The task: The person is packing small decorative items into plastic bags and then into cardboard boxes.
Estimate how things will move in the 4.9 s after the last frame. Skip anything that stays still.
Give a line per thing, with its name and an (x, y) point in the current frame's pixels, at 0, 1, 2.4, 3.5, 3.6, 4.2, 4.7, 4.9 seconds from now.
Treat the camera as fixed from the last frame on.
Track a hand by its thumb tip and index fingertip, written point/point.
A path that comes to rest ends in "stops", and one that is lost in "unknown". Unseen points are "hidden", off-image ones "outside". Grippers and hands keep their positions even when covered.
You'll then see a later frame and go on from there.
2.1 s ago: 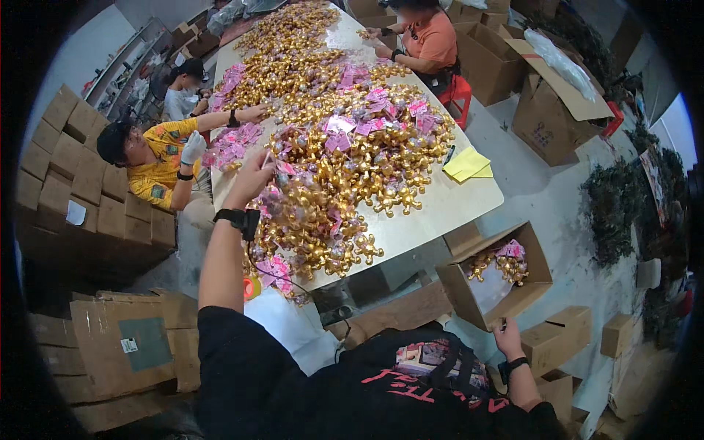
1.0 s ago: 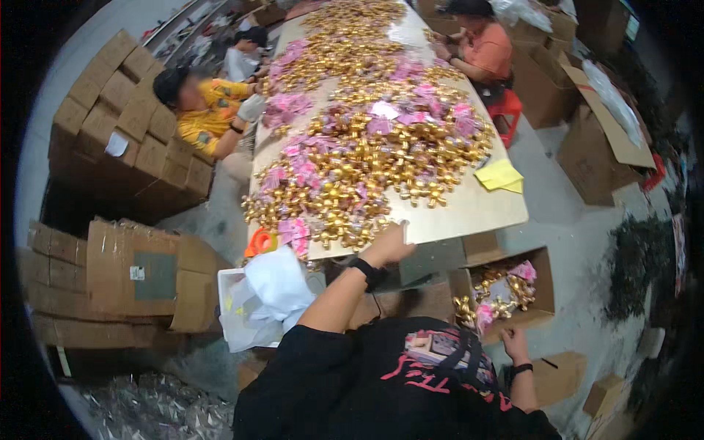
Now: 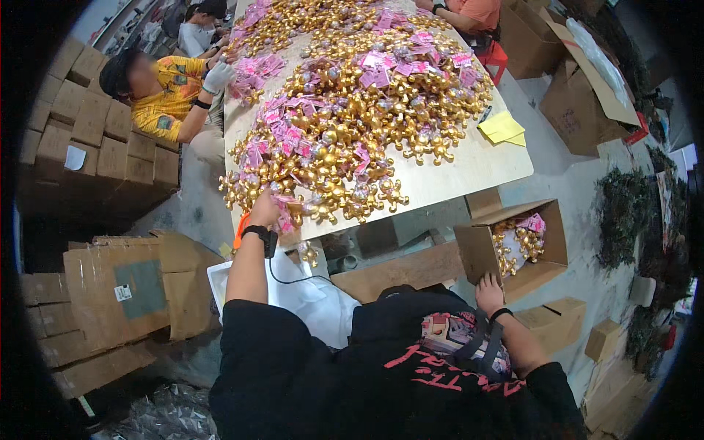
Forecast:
small cardboard packing box: (513, 251) (516, 248) (512, 251) (500, 240) (501, 239) (491, 238) (496, 243) (489, 244)
bunch of bagged gold ornaments: (290, 222) (568, 246) hidden hidden hidden hidden hidden hidden
bunch of bagged gold ornaments: hidden hidden (265, 163) (280, 52) (313, 48) (547, 251) (527, 246) (512, 246)
left hand: (277, 204)/(274, 192) (513, 225)/(521, 204) (265, 153)/(252, 151) outside outside (526, 262)/(524, 232) (482, 266)/(482, 250) (480, 264)/(478, 255)
right hand: (479, 293)/(481, 283) (499, 287)/(498, 284) (520, 325)/(521, 330) (552, 260)/(555, 255) (553, 259)/(557, 254) (536, 273)/(542, 266) (523, 268)/(535, 250) (507, 277)/(518, 252)

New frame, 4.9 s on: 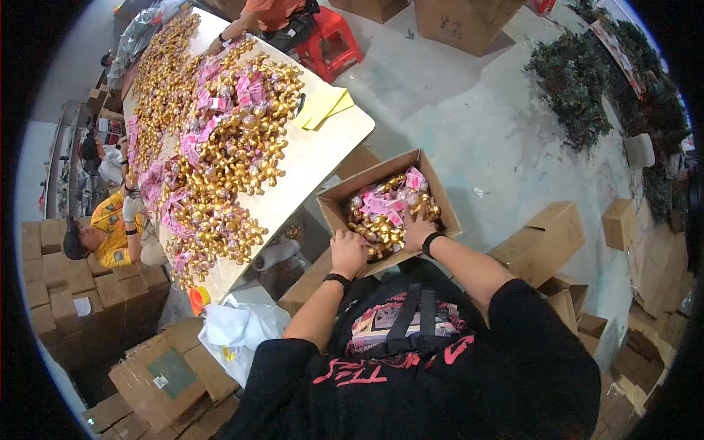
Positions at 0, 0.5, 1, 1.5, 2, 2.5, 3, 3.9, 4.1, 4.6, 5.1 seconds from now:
left hand: (363, 247)/(358, 239) (352, 247)/(329, 230) (396, 241)/(356, 223) (407, 270)/(384, 239) (403, 274)/(397, 253) (395, 249)/(374, 226) (384, 236)/(340, 234) (411, 232)/(387, 198) (401, 201)/(392, 181) (404, 251)/(373, 206) (396, 231)/(381, 183)
right hand: (409, 243)/(415, 209) (438, 208)/(448, 200) (396, 245)/(403, 239) (404, 248)/(417, 240) (409, 259)/(427, 241) (411, 242)/(426, 217) (406, 233)/(445, 196) (409, 232)/(442, 194) (411, 231)/(447, 198) (406, 232)/(444, 198) (406, 228)/(443, 207)

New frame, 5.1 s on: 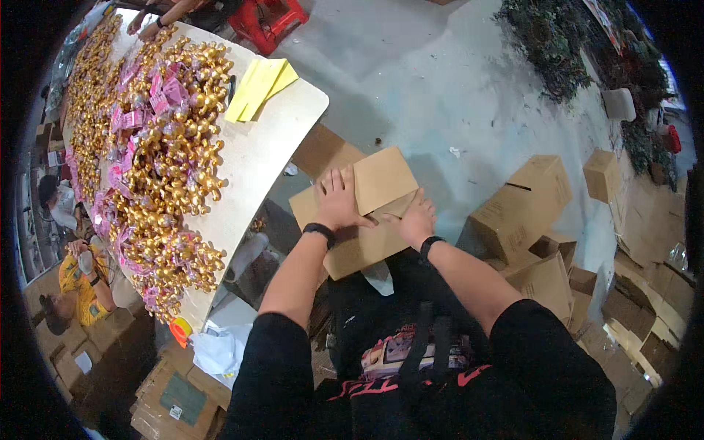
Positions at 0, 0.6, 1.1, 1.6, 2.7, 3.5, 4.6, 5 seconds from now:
small cardboard packing box: (359, 209) (358, 236) (357, 235) (358, 232) (369, 219) (368, 225) (360, 234) (359, 240)
orange tape dispenser: (180, 331) (180, 331) (180, 331) (180, 331) (182, 325) (146, 338) (352, 236) (358, 231)
left hand: (375, 226)/(348, 170) (387, 248)/(352, 200) (379, 249)/(353, 212) (368, 242)/(347, 217) (189, 319)/(182, 320) (165, 339)/(159, 337) (360, 251)/(360, 236) (358, 249)/(362, 232)
right hand: (386, 219)/(426, 189) (387, 222)/(383, 171) (405, 215)/(385, 173) (416, 213)/(392, 169) (401, 231)/(406, 189) (381, 234)/(391, 207) (394, 233)/(389, 209) (375, 221)/(378, 200)

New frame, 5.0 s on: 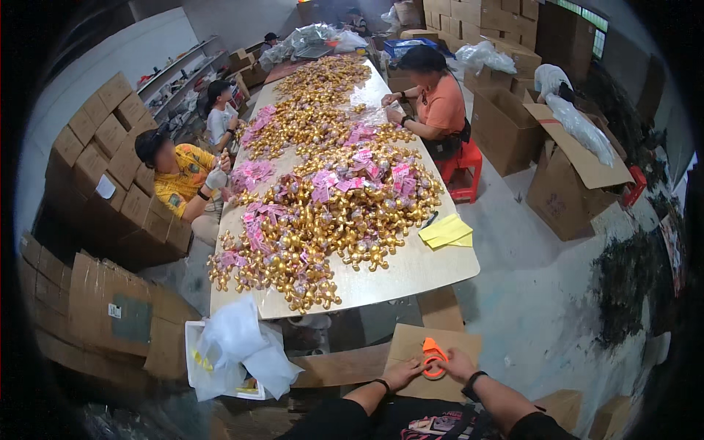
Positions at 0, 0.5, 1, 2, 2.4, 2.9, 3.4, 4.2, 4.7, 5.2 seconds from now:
orange tape dispenser: (433, 359) (445, 358) (428, 375) (428, 373) (415, 362) (417, 367) (501, 372) (478, 372) (444, 395) (394, 406)
left hand: (416, 374)/(430, 363) (415, 375)/(410, 350) (407, 369)/(411, 358) (413, 364)/(418, 364) (370, 349)/(374, 351) (391, 357)/(388, 365) (387, 352)/(386, 359) (391, 370)/(385, 375) (416, 386)/(410, 394) (384, 360)/(384, 363)
right hand: (444, 362)/(452, 351) (446, 361)/(453, 353) (435, 388)/(437, 367) (437, 387)/(433, 362) (426, 377)/(421, 349) (426, 378)/(421, 353) (509, 378)/(501, 362) (472, 378)/(479, 371) (439, 403)/(456, 385) (385, 422)/(403, 405)

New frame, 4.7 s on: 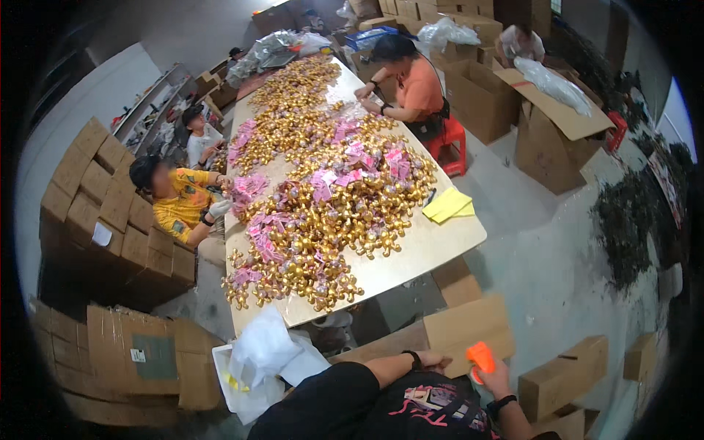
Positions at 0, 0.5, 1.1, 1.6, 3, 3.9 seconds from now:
small cardboard packing box: (470, 333) (464, 336) (464, 336) (455, 338) (454, 317) (454, 314)
orange tape dispenser: (481, 360) (435, 381) (440, 392) (400, 374) (541, 353) (522, 331)
left hand: (451, 359)/(447, 367) (417, 339)/(417, 342) (424, 313)/(416, 310) (431, 324)/(422, 321) (422, 304)/(415, 303) (498, 349)/(498, 342)
right hand: (478, 368)/(490, 349) (430, 398)/(445, 378) (433, 400)/(440, 393) (406, 382)/(409, 381) (536, 355)/(539, 348) (533, 331)/(512, 329)

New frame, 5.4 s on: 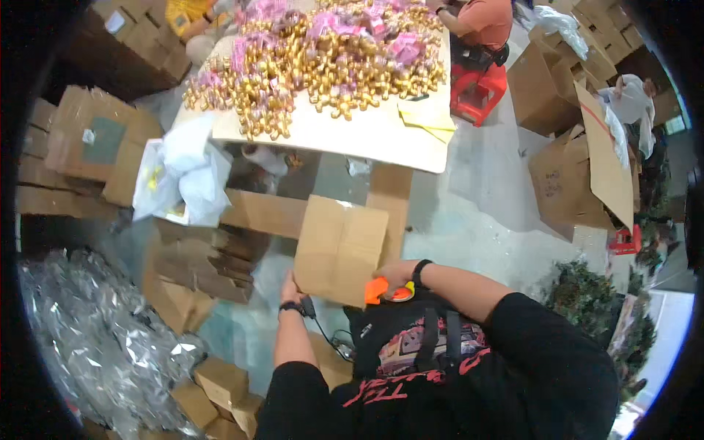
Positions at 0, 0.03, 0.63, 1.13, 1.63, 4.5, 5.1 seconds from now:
small cardboard packing box: (341, 251) (341, 250) (325, 244) (332, 236) (351, 238) outside outside
orange tape dispenser: (385, 290) (387, 281) (413, 145) (400, 145) (400, 145) (400, 145) hidden
left hand: (280, 271)/(289, 271) (280, 280)/(289, 280) (343, 280)/(348, 282) (327, 273)/(331, 273) (316, 270)/(329, 274) outside outside
right hand: (381, 294)/(377, 282) (378, 290)/(373, 275) (409, 186)/(413, 158) (417, 256)/(420, 253) (387, 220)/(396, 211) (373, 265)/(374, 261) (326, 318)/(330, 313)

